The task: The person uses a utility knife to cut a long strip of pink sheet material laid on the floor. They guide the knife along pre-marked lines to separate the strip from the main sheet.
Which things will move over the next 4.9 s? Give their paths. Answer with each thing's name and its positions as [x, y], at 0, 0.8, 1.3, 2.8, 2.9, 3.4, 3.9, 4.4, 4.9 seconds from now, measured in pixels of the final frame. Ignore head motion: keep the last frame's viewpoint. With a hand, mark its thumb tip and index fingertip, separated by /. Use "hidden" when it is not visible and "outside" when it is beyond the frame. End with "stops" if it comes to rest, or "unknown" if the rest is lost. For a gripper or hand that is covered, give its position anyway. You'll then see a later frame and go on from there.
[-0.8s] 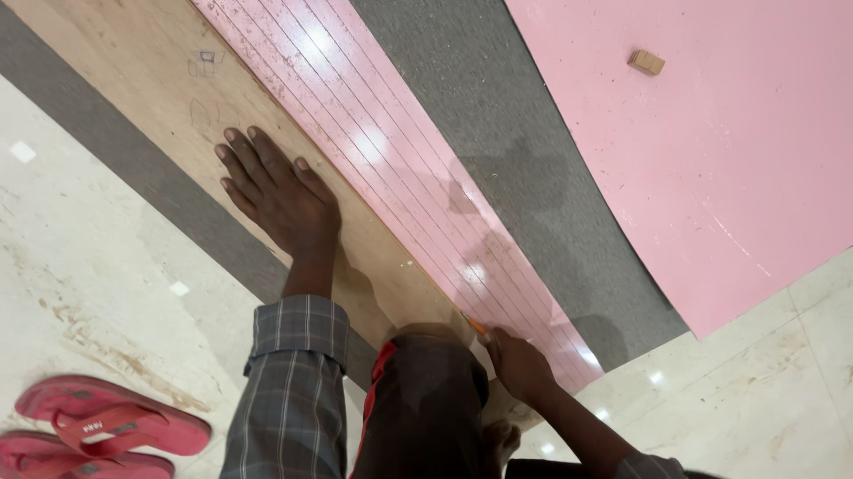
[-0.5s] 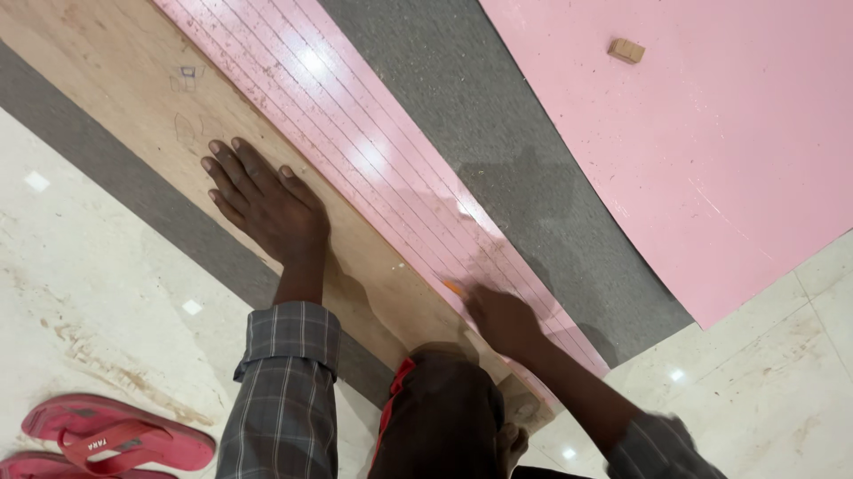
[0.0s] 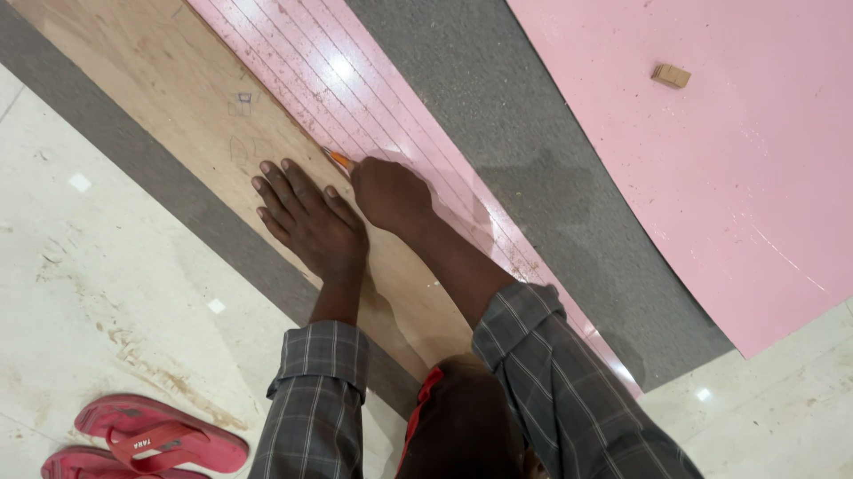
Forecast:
orange utility knife: [343, 161] [542, 375] [418, 242] [509, 343] [499, 339] [563, 412] [550, 395] [573, 412] [559, 408]
left hand: [326, 186]/[284, 161] [378, 230]/[338, 203] [398, 256]/[361, 228] [393, 249]/[356, 222] [393, 250]/[356, 223] [393, 250]/[357, 223] [394, 246]/[359, 220] [392, 250]/[358, 224] [387, 245]/[355, 220]
right hand: [358, 176]/[370, 188] [554, 395]/[555, 396] [432, 254]/[438, 262] [528, 359]/[533, 364] [518, 356]/[521, 360] [575, 421]/[577, 428] [562, 406]/[561, 409] [585, 426]/[595, 434] [577, 422]/[578, 426]

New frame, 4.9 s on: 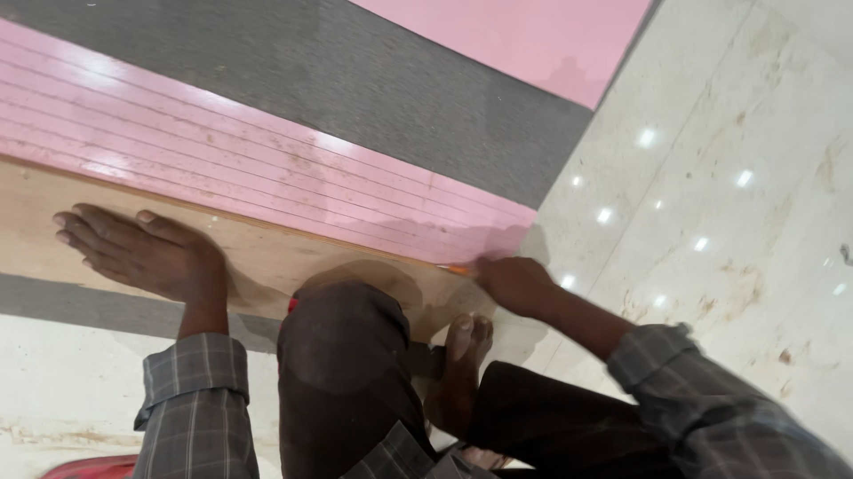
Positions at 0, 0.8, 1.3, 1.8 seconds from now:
orange utility knife: [458, 269] [478, 270] [509, 273] [484, 274]
left hand: [132, 211]/[71, 205] [156, 208]/[101, 199] [495, 331]/[484, 325] [493, 308]/[496, 311]
right hand: [479, 273]/[489, 275] [500, 276]/[510, 277] [530, 284]/[538, 286] [506, 283]/[513, 284]

